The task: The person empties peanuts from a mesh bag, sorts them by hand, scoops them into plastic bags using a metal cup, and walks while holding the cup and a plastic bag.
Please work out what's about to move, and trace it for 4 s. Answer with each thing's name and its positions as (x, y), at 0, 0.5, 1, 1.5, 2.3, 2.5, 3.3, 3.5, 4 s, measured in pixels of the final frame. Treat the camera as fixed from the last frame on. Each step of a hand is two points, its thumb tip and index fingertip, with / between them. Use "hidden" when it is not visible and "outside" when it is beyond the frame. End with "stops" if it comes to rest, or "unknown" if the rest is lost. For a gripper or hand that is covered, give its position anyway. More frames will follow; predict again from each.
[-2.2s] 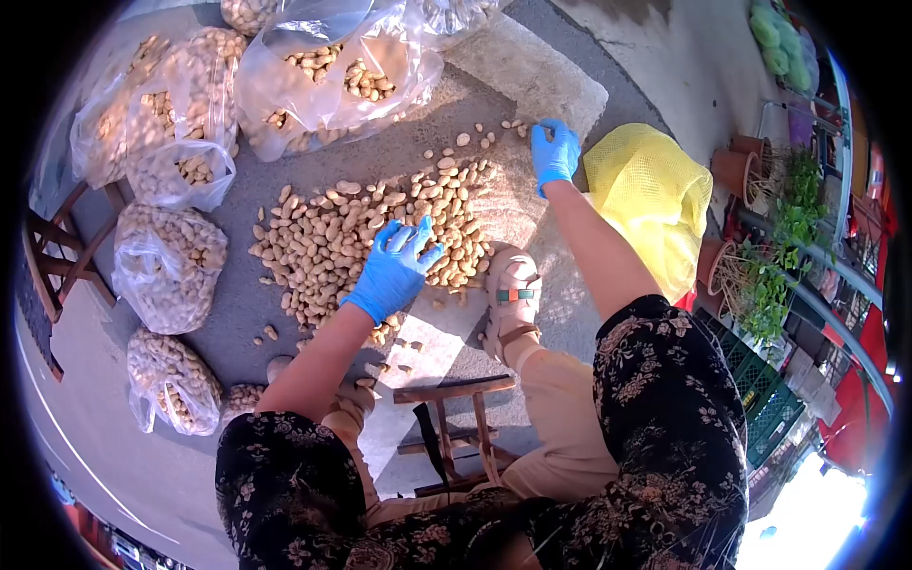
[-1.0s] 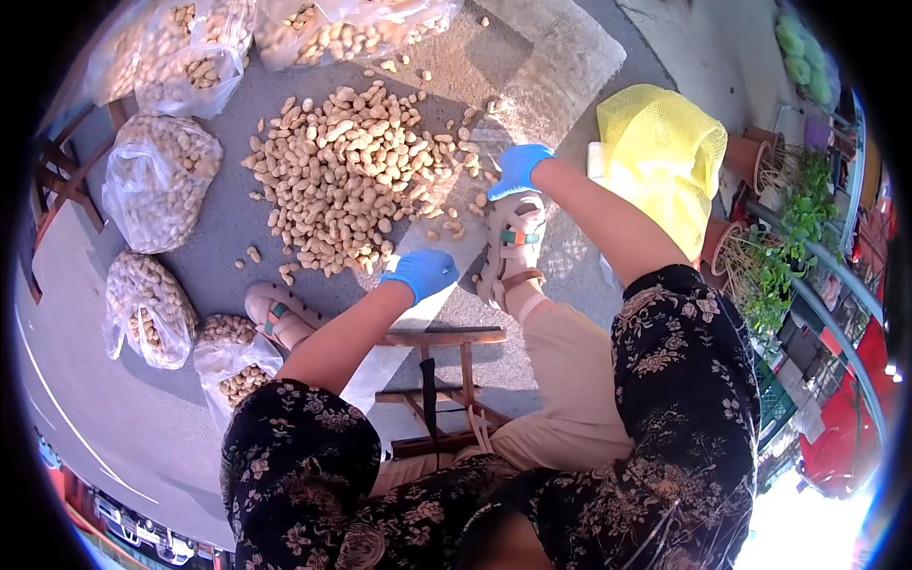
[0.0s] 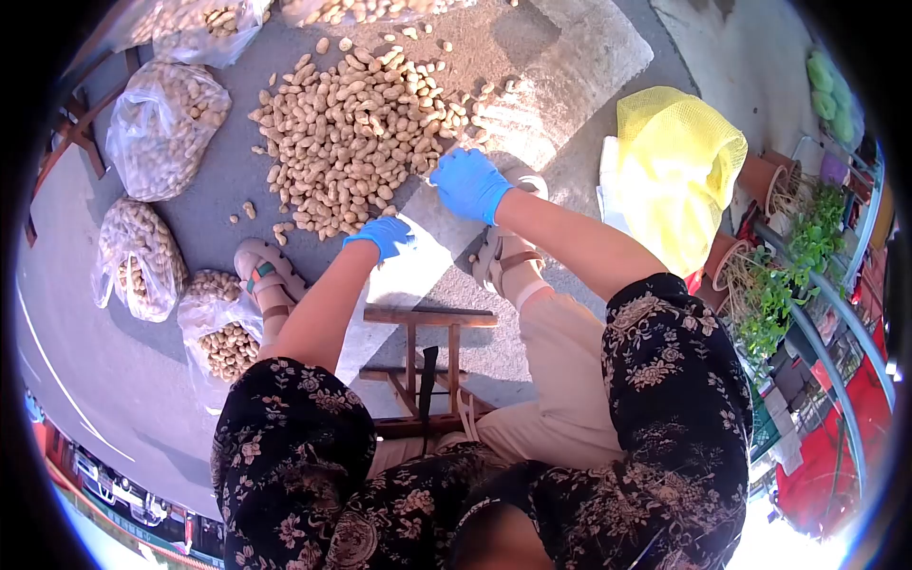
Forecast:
pile of loose peanuts: (353, 140) (353, 140) (353, 140) (347, 120) (346, 117) (358, 125) (358, 125) (358, 125) (348, 122)
large open clear plastic bag of peanuts: (373, 9) (373, 9) (373, 9) (373, 9) (373, 9) (373, 9) outside stops
left hand: (414, 238)/(405, 235) (349, 225)/(362, 227) (324, 275)/(338, 271) (289, 177)/(305, 172) (279, 172)/(277, 167) (250, 177)/(242, 173) (333, 25)/outside (244, 103)/(230, 87) (325, 117)/(284, 104)
right hand: (445, 196)/(447, 194) (467, 257)/(464, 254) (400, 218)/(411, 228) (365, 154)/(366, 169) (345, 153)/(343, 169) (380, 101)/(372, 114) (452, 45)/(444, 6) (434, 111)/(420, 75) (352, 107)/(359, 71)

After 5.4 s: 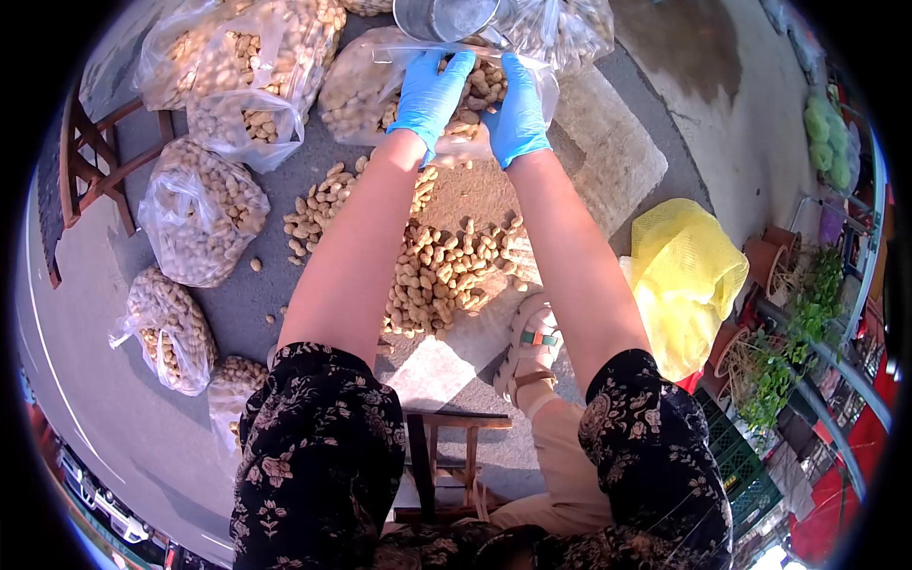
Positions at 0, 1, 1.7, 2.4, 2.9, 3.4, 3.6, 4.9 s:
pile of loose peanuts: (435, 271) (386, 256) (390, 250) (409, 323) stops
large open clear plastic bag of peanuts: (435, 93) (435, 93) (435, 93) (435, 93) (428, 97) (414, 99) (418, 86) (404, 244)
left hand: (470, 57)/(465, 52) (355, 185)/(338, 159) (366, 206)/(360, 193) (504, 82)/(498, 82) (381, 51)/(382, 44) (354, 158)/(335, 96) (288, 102)/(300, 42) (424, 329)/(413, 323)
right hand: (510, 62)/(504, 59) (390, 200)/(403, 158) (390, 199)/(380, 194) (524, 100)/(505, 90) (482, 60)/(485, 64) (496, 147)/(511, 90) (562, 113)/(551, 105) (384, 129)/(415, 73)

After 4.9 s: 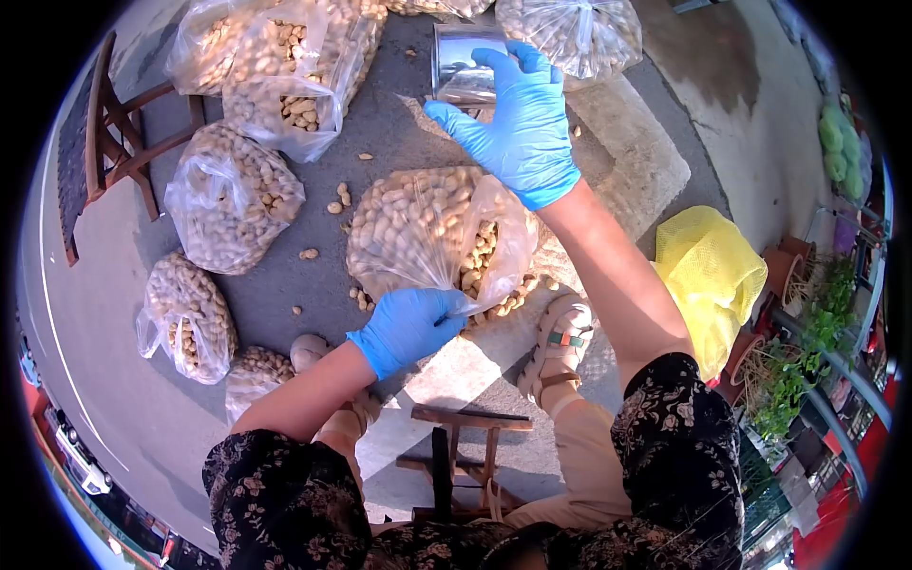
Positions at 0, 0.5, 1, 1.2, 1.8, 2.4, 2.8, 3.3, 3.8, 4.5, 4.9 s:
large open clear plastic bag of peanuts: (439, 239) (441, 230) (441, 230) (441, 230) (441, 230) (441, 230) (441, 241) (441, 237) (425, 99) (442, 224) (439, 119)
metal cup with handle: (467, 64) (516, 68) (507, 102) (502, 108) (641, 125) (636, 145) stops
left hand: (466, 319)/(454, 313) (343, 131)/(349, 118) (338, 123)/(340, 115) (349, 121)/(347, 114) (408, 140)/(398, 123) (411, 137)/(416, 114) (399, 177)/(407, 159) (407, 274)/(406, 248) (336, 83)/(346, 76) (380, 230)/(386, 227) (321, 85)/(334, 78)
right hand: (442, 119)/(474, 69) (544, 81)/(537, 75) (540, 116)/(534, 99) (539, 120)/(531, 105) (660, 153)/(649, 134) (552, 147)/(574, 131) (478, 198)/(466, 164) (484, 269)/(476, 243) (548, 78)/(538, 61) (525, 238)/(512, 227) (534, 118)/(533, 103)

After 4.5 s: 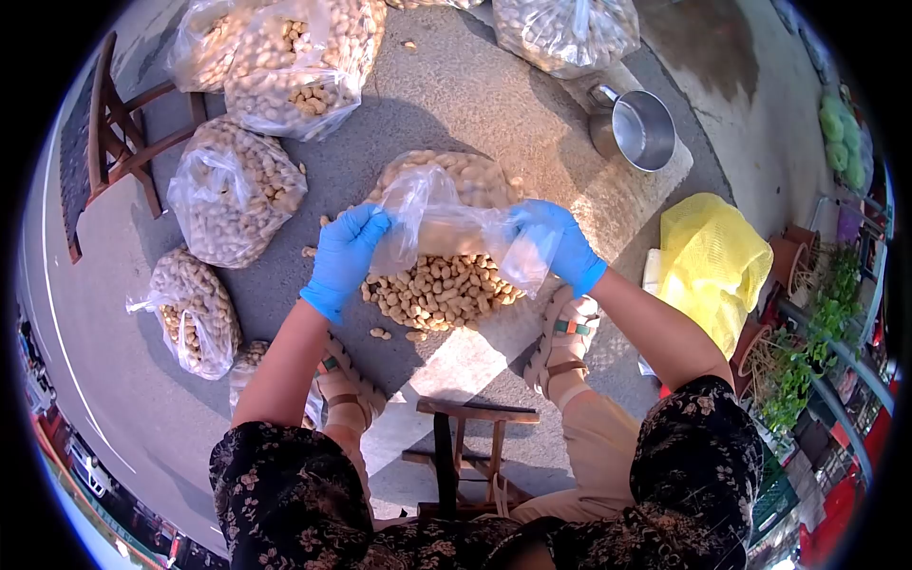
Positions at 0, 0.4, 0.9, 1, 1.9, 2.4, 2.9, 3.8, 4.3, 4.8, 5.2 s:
pile of loose peanuts: (439, 288) (439, 288) (439, 288) (439, 288) (434, 266) (440, 256) (441, 265) (441, 265) (441, 265) (433, 271) (434, 272)
large open clear plastic bag of peanuts: (445, 211) (439, 104) (457, 109) (457, 109) (457, 109) (457, 109) (457, 109) (450, 89) (449, 129) stops
left hand: (381, 215)/(387, 212) (321, 72)/(333, 65) (443, 126)/(462, 109) (421, 141)/(431, 124) (451, 289)/(423, 252) (435, 242)/(429, 230) (449, 102)/(440, 95) (378, 87)/(379, 56) (272, 255)/(260, 245) (389, 208)/(385, 190) (390, 215)/(394, 203)
right hand: (527, 221)/(514, 210) (532, 100)/(531, 86) (509, 119)/(475, 97) (484, 113)/(471, 77) (451, 264)/(447, 231) (455, 225)/(443, 218) (483, 93)/(464, 93) (554, 12)/(542, 4) (468, 196)/(469, 172) (406, 218)/(400, 200) (413, 225)/(402, 218)

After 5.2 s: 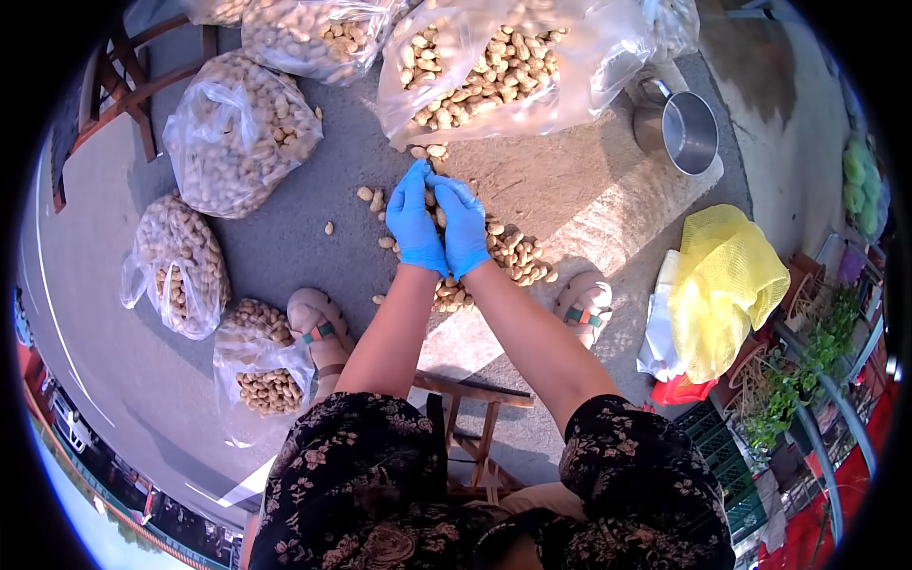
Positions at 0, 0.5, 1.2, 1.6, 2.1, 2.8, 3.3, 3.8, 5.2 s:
pile of loose peanuts: (453, 242) (466, 259) (466, 259) (453, 248) (450, 203) (437, 199) (449, 217) (548, 62) (440, 173)
left hand: (418, 175)/(422, 162) (502, 15)/(509, 16) (434, 347)/(436, 340) (477, 304)/(471, 298) (369, 200)/(378, 201) (423, 209)/(408, 185) (428, 196)/(426, 173) (543, 19)/(545, 16) (428, 160)/(427, 145)
right hand: (441, 189)/(429, 180) (533, 31)/(514, 15) (542, 298)/(546, 251) (499, 287)/(508, 230) (521, 195)/(525, 154) (444, 208)/(447, 181) (471, 186)/(449, 175) (596, 36)/(575, 12) (451, 156)/(443, 148)

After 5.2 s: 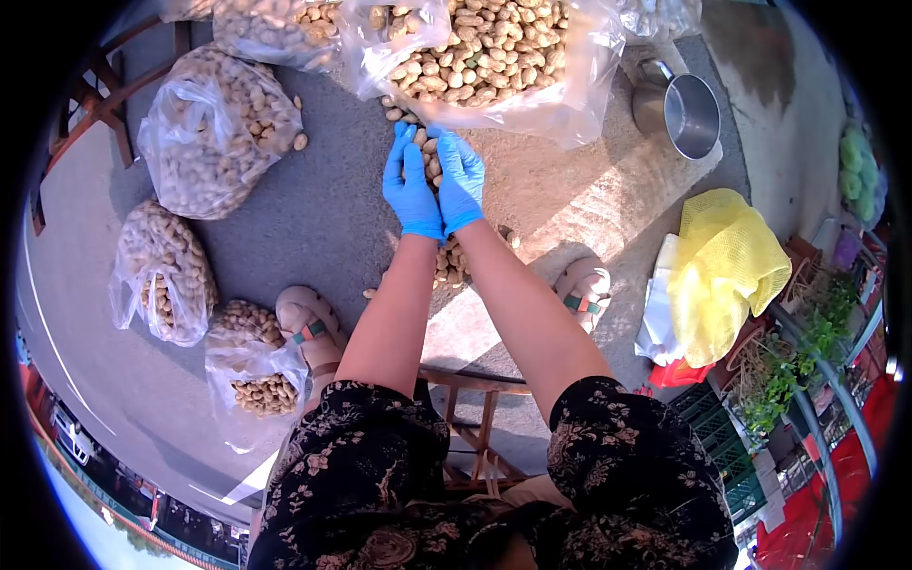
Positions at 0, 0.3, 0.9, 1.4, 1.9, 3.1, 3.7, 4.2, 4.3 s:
pile of loose peanuts: (429, 160) (440, 176) (438, 245) (438, 245) (431, 265) (419, 208) (393, 251) (438, 246) (438, 246)
left hand: (416, 146)/(414, 131) (422, 145)/(422, 120) (338, 64)/(363, 38) (333, 139)/(324, 103) (420, 248)/(394, 210) (414, 192)/(403, 172) (342, 233)/(374, 198) (495, 11)/outside (430, 26)/(429, 2)
right hand: (441, 141)/(431, 133) (458, 136)/(441, 124) (574, 62)/(560, 38) (382, 136)/(363, 101) (441, 266)/(430, 217) (417, 201)/(412, 177) (377, 242)/(379, 232) (595, 21)/(581, 12) (627, 39)/(610, 19)

